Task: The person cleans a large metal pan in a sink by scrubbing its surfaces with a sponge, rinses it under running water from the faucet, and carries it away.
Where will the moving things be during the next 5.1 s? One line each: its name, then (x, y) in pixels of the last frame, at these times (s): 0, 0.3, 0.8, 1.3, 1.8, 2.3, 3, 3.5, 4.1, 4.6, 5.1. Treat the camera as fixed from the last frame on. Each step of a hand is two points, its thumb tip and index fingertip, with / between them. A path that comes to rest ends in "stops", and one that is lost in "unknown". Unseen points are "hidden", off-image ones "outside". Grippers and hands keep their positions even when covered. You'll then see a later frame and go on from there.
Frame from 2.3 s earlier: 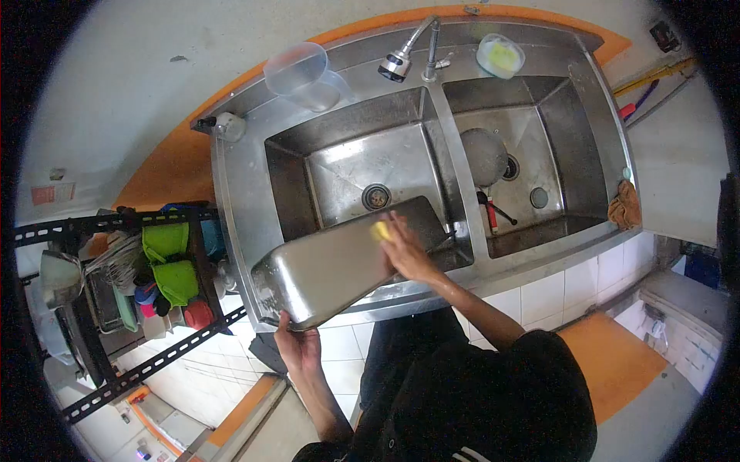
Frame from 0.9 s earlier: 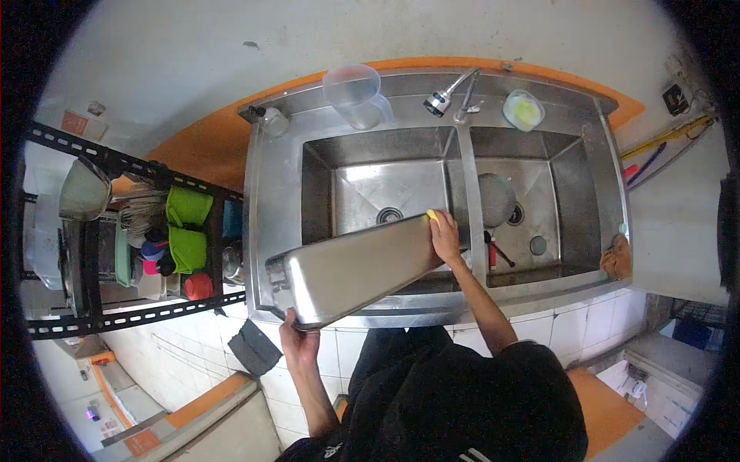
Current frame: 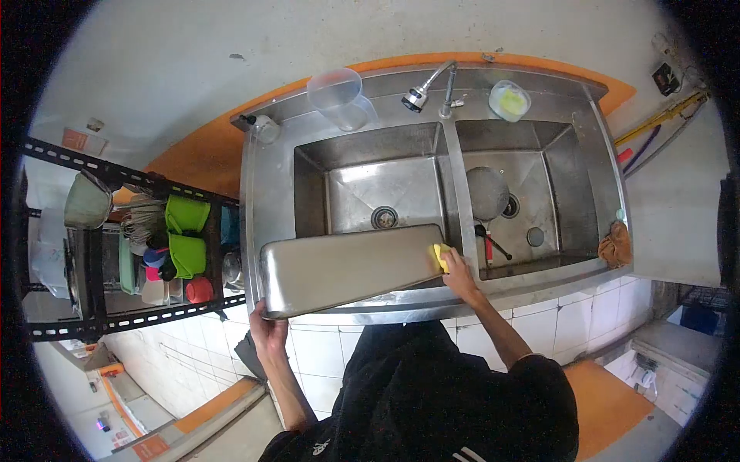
large rectangular metal pan: (351, 270) (349, 257) (367, 221) (358, 214) (369, 207) (403, 221) (382, 228) (363, 222) (342, 218) (348, 215) (358, 231)
yellow sponge: (441, 255) (440, 261) (463, 256) (391, 242) (465, 259) (429, 217) (380, 255) (358, 271) (352, 221) (330, 205) (333, 198)
left hand: (261, 301)/(266, 291) (234, 277)/(249, 266) (385, 240)/(382, 230) (368, 232)/(377, 227) (351, 202)/(365, 193) (345, 165)/(361, 160) (423, 249)/(410, 231) (330, 217)/(334, 215) (313, 202)/(323, 202) (315, 202)/(326, 205) (326, 211)/(335, 210)
right hand: (443, 274)/(444, 257) (445, 272)/(443, 270) (462, 266)/(461, 267) (397, 270)/(382, 252) (463, 276)/(459, 269) (453, 232)/(447, 216) (385, 156)/(386, 151) (371, 270)/(355, 265) (358, 237)/(345, 219) (332, 222)/(324, 204) (337, 216)/(327, 202)

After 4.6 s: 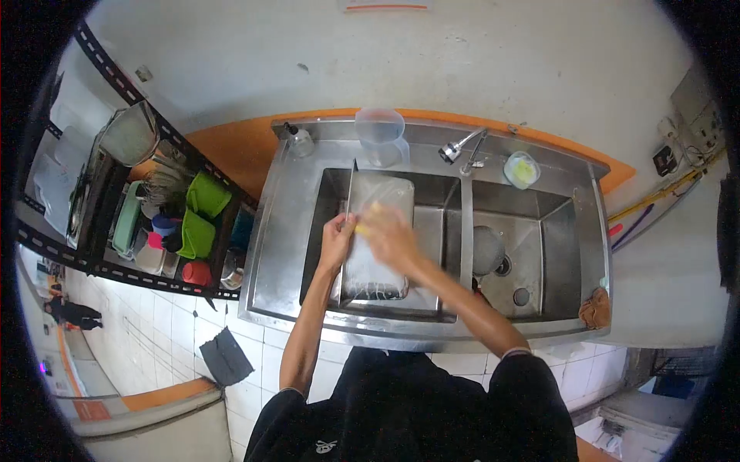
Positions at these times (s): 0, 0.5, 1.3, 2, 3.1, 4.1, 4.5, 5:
large rectangular metal pan: (379, 234) (379, 252) (378, 239) (374, 219) (362, 249) (366, 272) (373, 277) (361, 291)
yellow sponge: (368, 222) (366, 218) (381, 262) (402, 254) (360, 261) (373, 257) (384, 264) (390, 264)
left hand: (355, 216)/(361, 222) (356, 228)/(362, 230) (355, 220)/(357, 231) (343, 215)/(350, 215) (348, 266)/(348, 257) (352, 296)/(349, 299) (349, 308)/(346, 310) (344, 329)/(339, 329)
right hand: (366, 236)/(363, 220) (367, 234)/(360, 220) (385, 272)/(376, 254) (402, 267)/(403, 255) (363, 270)/(364, 260) (382, 261)/(381, 247) (393, 266)/(390, 261) (391, 269)/(388, 270)

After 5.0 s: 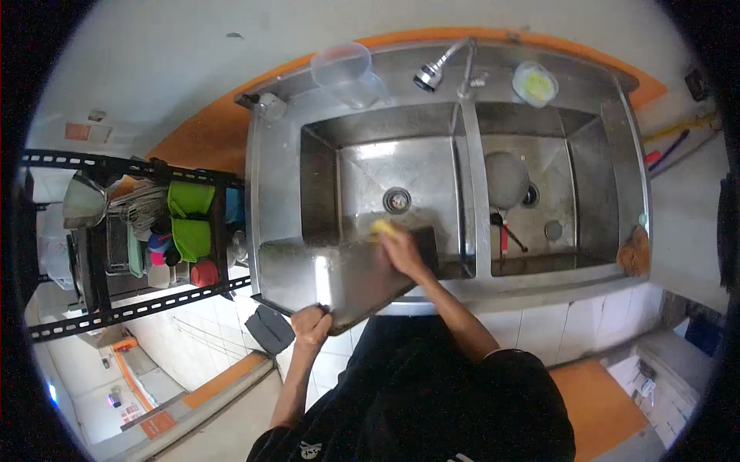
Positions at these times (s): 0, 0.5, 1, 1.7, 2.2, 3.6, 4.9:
large rectangular metal pan: (343, 275) (343, 272) (336, 273) (330, 261) (322, 260) (348, 249) (317, 226)
yellow sponge: (382, 229) (395, 221) (420, 218) (446, 234) (391, 242) (463, 246) (476, 164)
left hand: (331, 322)/(324, 325) (347, 329)/(342, 332) (343, 321)/(338, 324) (306, 295)/(300, 301) (305, 292)/(299, 297) (293, 291)/(286, 294) (221, 187)/(214, 180)
right hand: (382, 235)/(381, 235) (390, 223)/(388, 229) (416, 218)/(415, 224) (438, 234)/(438, 238) (387, 259)/(392, 243) (457, 224)/(453, 231) (454, 165)/(472, 154)

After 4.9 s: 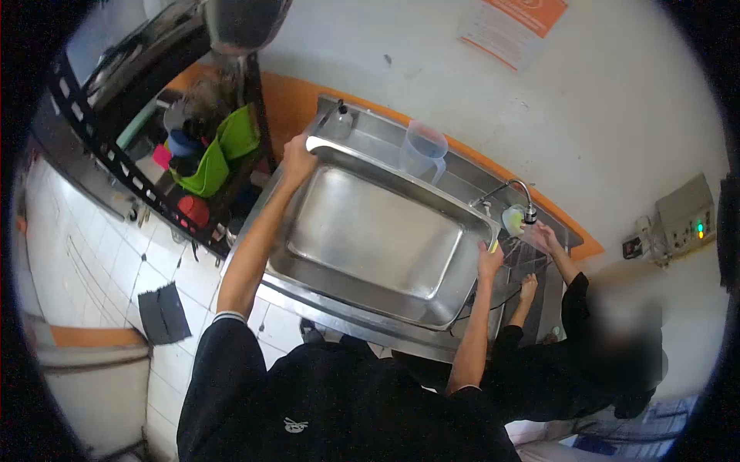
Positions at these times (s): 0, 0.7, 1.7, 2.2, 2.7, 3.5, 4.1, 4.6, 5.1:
large rectangular metal pan: (377, 234) (379, 257) (377, 261) (366, 255) (356, 249) (353, 248) (354, 250) (352, 246) (357, 245)
yellow sponge: (493, 246) (486, 252) (468, 266) (425, 274) (424, 298) (404, 319) (433, 276) (428, 264) (407, 245)
left hand: (318, 151)/(317, 141) (317, 199)/(311, 192) (324, 214)/(321, 207) stops
right hand: (481, 241)/(490, 240) (475, 251)/(482, 252) (457, 264)/(467, 266) (427, 274)/(428, 266) (426, 295)/(428, 296) (410, 319)/(414, 315) (438, 277)/(440, 276) (424, 265)/(427, 268) (404, 240)/(407, 246)

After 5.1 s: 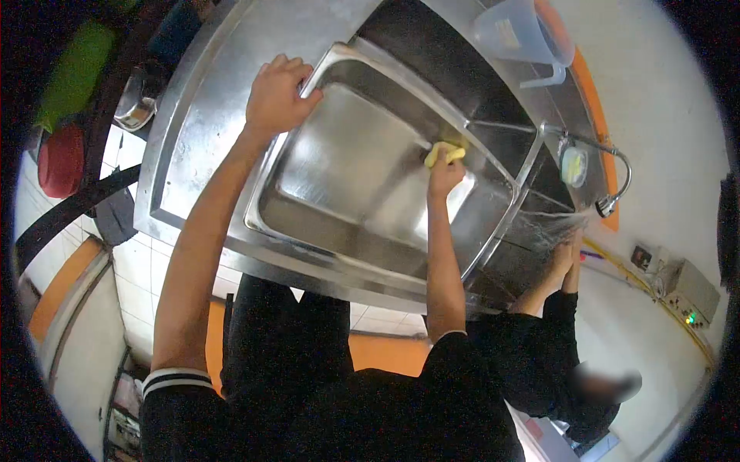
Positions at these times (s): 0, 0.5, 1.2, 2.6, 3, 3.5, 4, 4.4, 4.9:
large rectangular metal pan: (377, 169) (378, 173) (362, 168) (378, 170) (383, 172) (379, 170) (367, 173) (361, 173) (361, 183)
yellow sponge: (444, 154) (369, 100) (339, 88) (289, 199) (291, 215) (279, 221) (301, 250) (310, 255) (328, 269)
right hand: (443, 146)/(442, 153) (361, 99)/(366, 98) (325, 107)/(328, 99) (285, 202)/(287, 193) (291, 219)/(297, 212) (280, 226)/(273, 217) (299, 257)/(291, 242) (311, 264)/(305, 248) (332, 273)/(326, 260)

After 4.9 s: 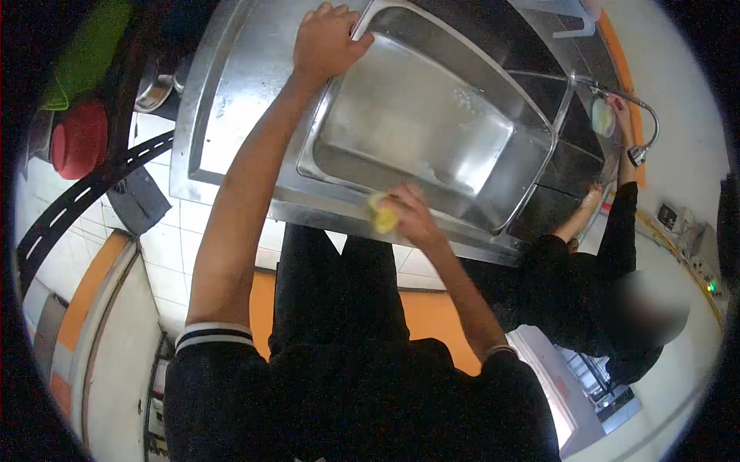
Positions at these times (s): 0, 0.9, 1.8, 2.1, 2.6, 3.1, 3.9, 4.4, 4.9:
large rectangular metal pan: (419, 122) (420, 115) (446, 113) (450, 113) (456, 116) (449, 104) (429, 102) (415, 100) (416, 99)
yellow sponge: (384, 214) (370, 15) (406, 10) (528, 104) (504, 82) (496, 105) (386, 29) (400, 39) (403, 40)
right hand: (388, 218)/(381, 205) (387, 22)/(367, 4) (409, 31)/(419, 5) (532, 118)/(534, 100) (510, 92)/(514, 77) (488, 96)/(487, 102) (377, 30)/(382, 27) (395, 28)/(398, 34) (405, 31)/(404, 32)

